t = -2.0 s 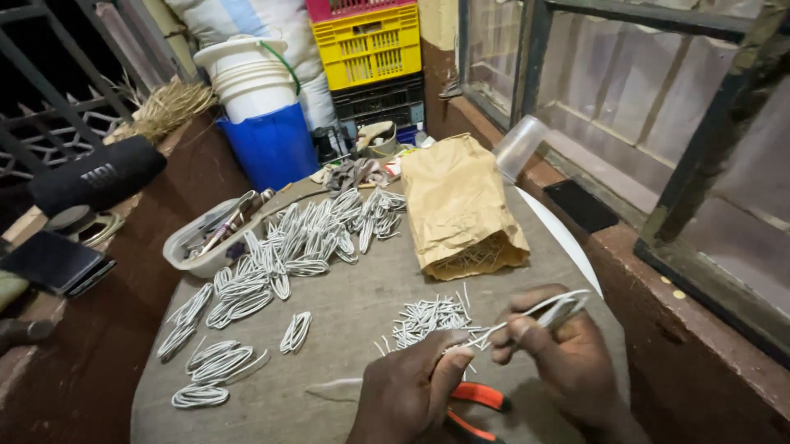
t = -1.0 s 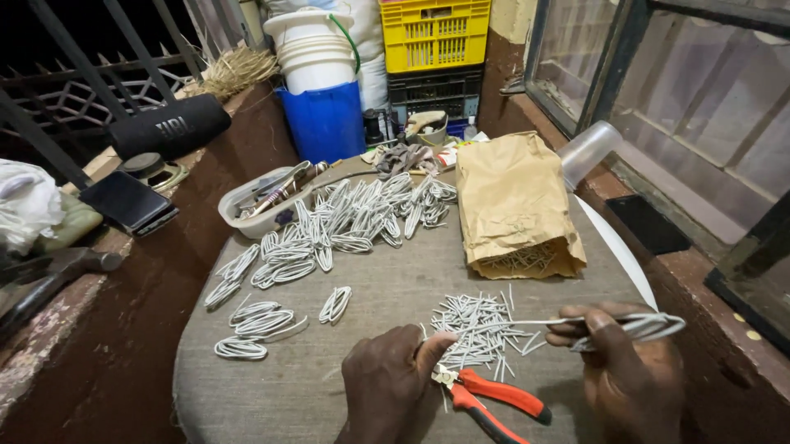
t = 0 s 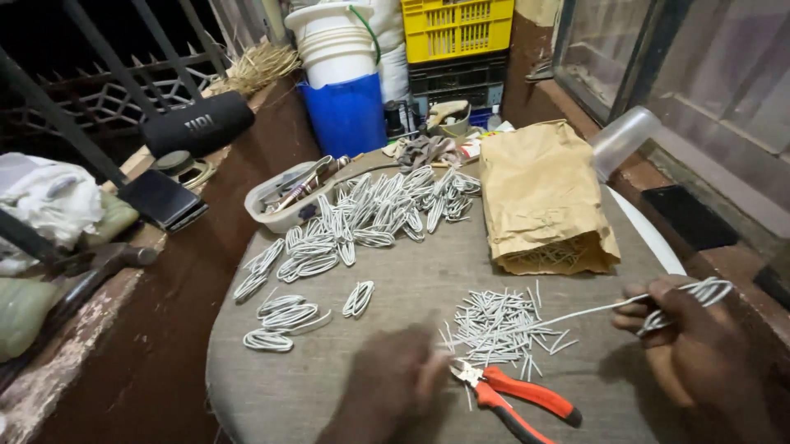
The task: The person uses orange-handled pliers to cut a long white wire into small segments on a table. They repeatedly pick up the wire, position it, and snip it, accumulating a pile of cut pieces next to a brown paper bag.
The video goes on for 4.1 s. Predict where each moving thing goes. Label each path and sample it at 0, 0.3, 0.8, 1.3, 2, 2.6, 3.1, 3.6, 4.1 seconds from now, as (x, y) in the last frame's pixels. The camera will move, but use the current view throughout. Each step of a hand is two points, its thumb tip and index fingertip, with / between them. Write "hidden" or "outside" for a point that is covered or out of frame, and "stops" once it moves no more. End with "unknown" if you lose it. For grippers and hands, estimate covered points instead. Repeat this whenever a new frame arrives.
long white wire with coiled end: (642, 300) (609, 300) (594, 306) (595, 300) (632, 311) (631, 310) (578, 311) (555, 361) (547, 303)
left hand: (443, 360)/(441, 324) (395, 361)/(415, 334) (385, 370)/(418, 336) (355, 323)/(380, 303) (380, 323)/(382, 354) (366, 337)/(383, 353) (340, 348)/(348, 322) (438, 387)/(448, 345) (420, 359)/(425, 338)
right hand: (652, 288)/(646, 291) (637, 286)/(637, 289) (606, 288)/(611, 295) (626, 290)/(615, 288) (705, 300)/(705, 284) (683, 296)/(681, 286) (586, 301)/(578, 299) (543, 380)/(553, 379) (594, 318)/(571, 338)

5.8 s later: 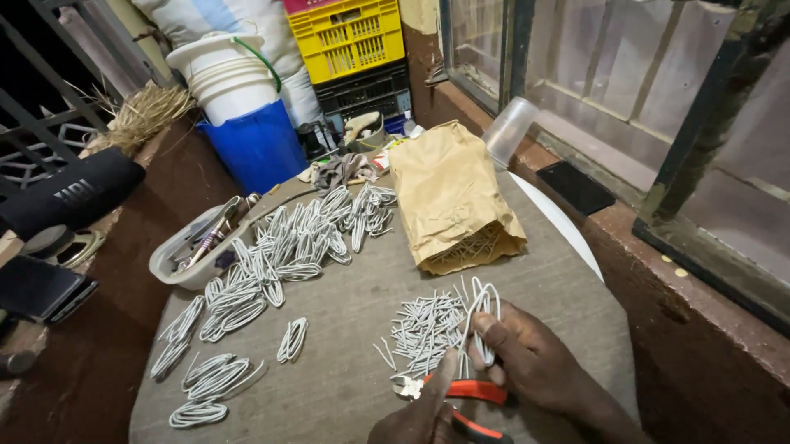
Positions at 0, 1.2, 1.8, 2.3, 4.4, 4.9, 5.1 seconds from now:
long white wire with coiled end: (483, 316) (443, 331) (450, 319) (463, 341) (145, 304) (148, 346) (149, 366)
left hand: (449, 371)/(483, 368) (416, 384)/(426, 334) (390, 388)/(404, 336) (420, 390)/(425, 332) outside (88, 360)/(146, 367) (86, 371)/(146, 370)
right hand: (480, 314)/(473, 345) (447, 353)/(427, 364) (483, 326)/(464, 332) (482, 330)/(448, 335) unknown

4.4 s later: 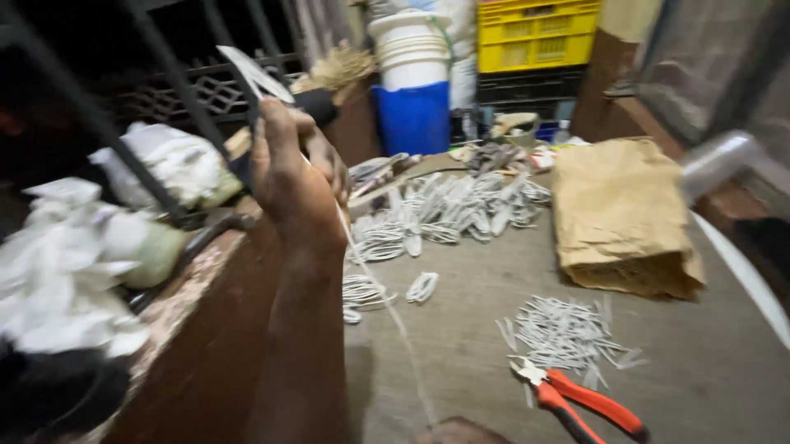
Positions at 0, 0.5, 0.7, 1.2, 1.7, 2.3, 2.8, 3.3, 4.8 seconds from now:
long white wire with coiled end: (339, 216) (320, 250) (311, 266) (391, 327) (362, 322) (394, 321) (390, 328) stops
left hand: (262, 105)/(306, 133) (314, 237)/(344, 259) (301, 246)/(337, 262) (317, 251)/(355, 285) (284, 271)/(327, 289) (498, 348)/(507, 312) (555, 336)/(560, 325) (563, 272)/(562, 267) (548, 289)/(543, 288)

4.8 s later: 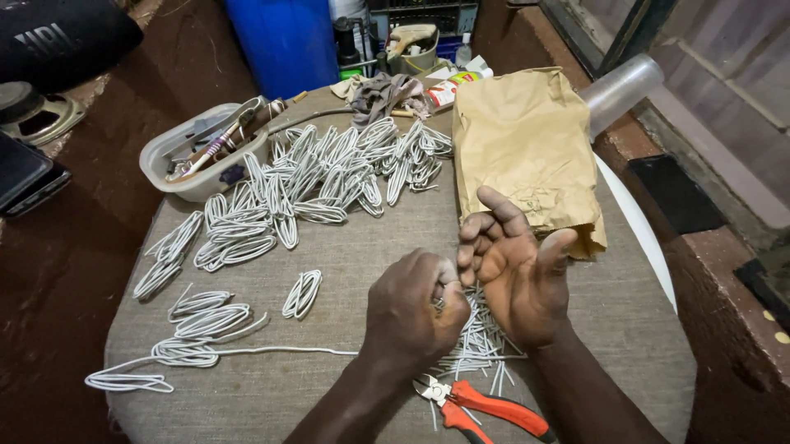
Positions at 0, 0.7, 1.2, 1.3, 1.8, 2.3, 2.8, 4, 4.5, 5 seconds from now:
long white wire with coiled end: (265, 349) (265, 349) (293, 345) (295, 346) (309, 334) (334, 323) (324, 325) (340, 311) (338, 306) (341, 301)
orange-handled pliers: (469, 406) (469, 406) (469, 403) (476, 408) (588, 366) (567, 345) (560, 344) (578, 336) (593, 343) (542, 348)
left hand: (451, 290)/(445, 292) (479, 313)/(475, 313) (482, 358)/(476, 356) (478, 357)/(478, 366) (500, 331)/(498, 320) (524, 308)/(524, 286) (520, 303)/(502, 315) (538, 321)/(536, 311) (557, 336)/(545, 327) (520, 320)/(498, 332)
right hand: (574, 237)/(480, 193) (516, 237)/(512, 255) outside/(479, 406) (481, 443)/(492, 403) (596, 399)/(560, 364) (570, 376)/(541, 353) (552, 372)/(541, 335) (546, 357)/(551, 326) (560, 370)/(566, 333) (515, 367)/(523, 333)

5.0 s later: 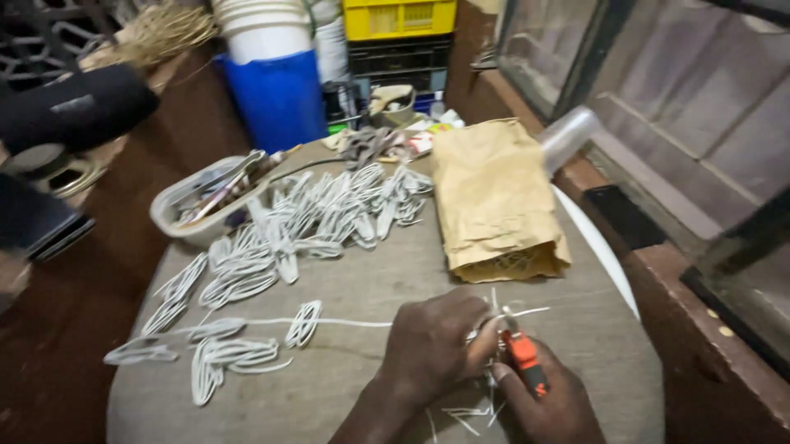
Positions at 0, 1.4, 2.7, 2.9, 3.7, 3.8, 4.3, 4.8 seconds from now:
long white wire with coiled end: (339, 322) (336, 322) (335, 337) (334, 329) (336, 334) (333, 336) (331, 334) (327, 331)
orange-handled pliers: (522, 352) (509, 345) (507, 332) (506, 340) (501, 352) (501, 348) (500, 338) (511, 336)
left hand: (495, 319)/(478, 331) (472, 306)/(475, 287) (478, 308)/(477, 301) (484, 313)/(485, 303) (463, 304)/(463, 297) (464, 309)/(459, 302) (472, 315)/(468, 306) (461, 319)/(465, 304)
right hand: (500, 370)/(504, 339) (497, 363)/(491, 317) (482, 339)/(479, 332) (481, 347)/(485, 372) (493, 373)/(491, 332) (492, 369)/(492, 320) (482, 353)/(489, 316) (487, 341)/(478, 339)

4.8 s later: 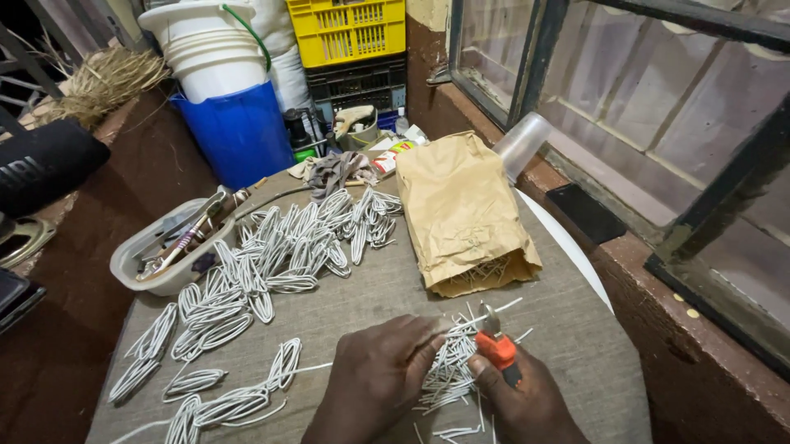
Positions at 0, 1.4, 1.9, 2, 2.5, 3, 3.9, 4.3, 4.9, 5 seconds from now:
long white wire with coiled end: (309, 369) (309, 387) (304, 384) (303, 383) (308, 375) (298, 381) (286, 393) (287, 372) (278, 389) (278, 392)
orange-handled pliers: (496, 349) (474, 357) (470, 364) (471, 365) (480, 368) (477, 362) (486, 353) (484, 371) (474, 369) (472, 367)
left hand: (443, 341)/(446, 324) (451, 337)/(436, 352) (448, 340)/(428, 352) (437, 345)/(433, 350) (424, 341)/(432, 333) (443, 335)/(438, 342) (442, 341)/(438, 340) (436, 335)/(422, 350) (441, 334)/(426, 348) (437, 331)/(431, 338)
right hand: (473, 358)/(465, 356) (454, 372)/(457, 337) (447, 376)/(457, 413) (448, 377)/(452, 423) (461, 387)/(456, 366) (458, 380)/(449, 351) (458, 368)/(458, 368) (464, 389)/(458, 412) (461, 394)/(449, 369) (458, 388)/(449, 351)

